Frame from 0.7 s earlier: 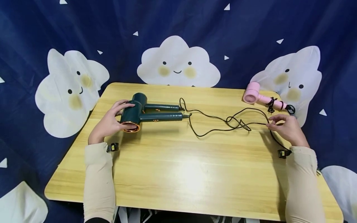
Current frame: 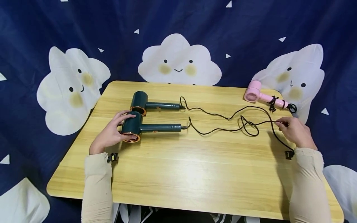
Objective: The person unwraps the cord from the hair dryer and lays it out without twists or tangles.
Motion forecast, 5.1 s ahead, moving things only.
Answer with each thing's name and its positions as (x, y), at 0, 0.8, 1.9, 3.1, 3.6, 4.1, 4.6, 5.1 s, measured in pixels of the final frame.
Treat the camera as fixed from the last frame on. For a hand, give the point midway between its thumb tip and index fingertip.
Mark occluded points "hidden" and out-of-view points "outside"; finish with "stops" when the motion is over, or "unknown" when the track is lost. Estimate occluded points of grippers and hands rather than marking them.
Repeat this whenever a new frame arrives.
dark green hair dryer: (141, 128) (141, 126) (139, 122) (140, 122) (139, 122) (139, 122) (142, 121) (142, 117)
left hand: (134, 127) (135, 125) (133, 121) (133, 121) (132, 121) (132, 121) (134, 120) (135, 116)
right hand: (276, 123) (271, 126) (266, 127) (263, 134) (267, 139) (262, 127) (254, 126) (250, 123)

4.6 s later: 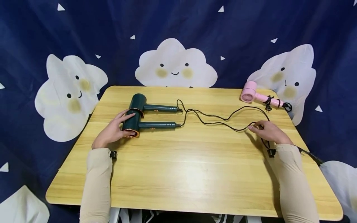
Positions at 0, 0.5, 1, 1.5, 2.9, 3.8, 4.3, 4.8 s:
pink hair dryer: (258, 97) (258, 97) (258, 97) (258, 97) hidden (240, 95) (225, 95) (223, 97)
left hand: (132, 123) (133, 120) (133, 119) (139, 109) (212, 98) (212, 95) (211, 91) (212, 92)
right hand: (251, 126) (247, 123) (248, 122) (255, 115) unknown

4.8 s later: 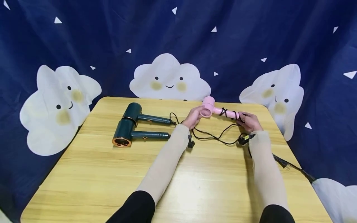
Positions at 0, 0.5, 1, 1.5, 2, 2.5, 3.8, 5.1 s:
pink hair dryer: (216, 111) (214, 110) (203, 107) (192, 109) (180, 113) (175, 115) (167, 123) (172, 128)
left hand: (205, 106) (200, 107) (187, 106) (174, 109) (166, 110) (163, 113) (162, 123) (167, 128)
right hand: (238, 113) (235, 111) (227, 108) (217, 108) (207, 110) (202, 112) (193, 119) (195, 120)

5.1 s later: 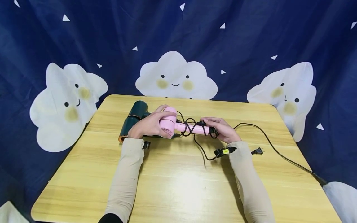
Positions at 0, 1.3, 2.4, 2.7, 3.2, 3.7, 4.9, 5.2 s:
pink hair dryer: (178, 126) (176, 125) (171, 121) (170, 121) (169, 120) (173, 121) (177, 126) (177, 126)
left hand: (173, 127) (171, 125) (165, 122) (165, 121) (164, 120) (167, 121) (173, 126) (172, 126)
right hand: (201, 120) (205, 116) (201, 127) (201, 131) (202, 134) (203, 133) (213, 118) (215, 114)

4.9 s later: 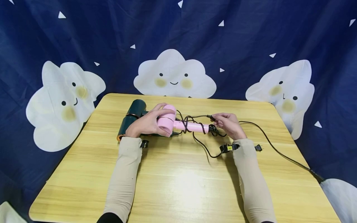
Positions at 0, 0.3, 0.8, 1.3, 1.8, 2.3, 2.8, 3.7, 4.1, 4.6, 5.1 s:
pink hair dryer: (176, 125) (176, 125) (175, 124) (173, 122) (171, 120) (169, 119) stops
left hand: (171, 124) (171, 124) (170, 124) (168, 123) (166, 121) (164, 119) stops
right hand: (212, 116) (214, 113) (216, 109) (216, 108) (214, 110) (212, 115) (209, 122) (208, 128) (209, 128) (209, 122) (211, 121)

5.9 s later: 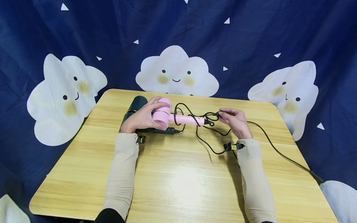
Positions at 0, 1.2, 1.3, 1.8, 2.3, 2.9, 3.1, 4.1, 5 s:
right hand: (219, 112) (223, 105) (223, 106) (221, 112) (218, 120) (216, 124) (216, 123) (219, 115) (226, 105)

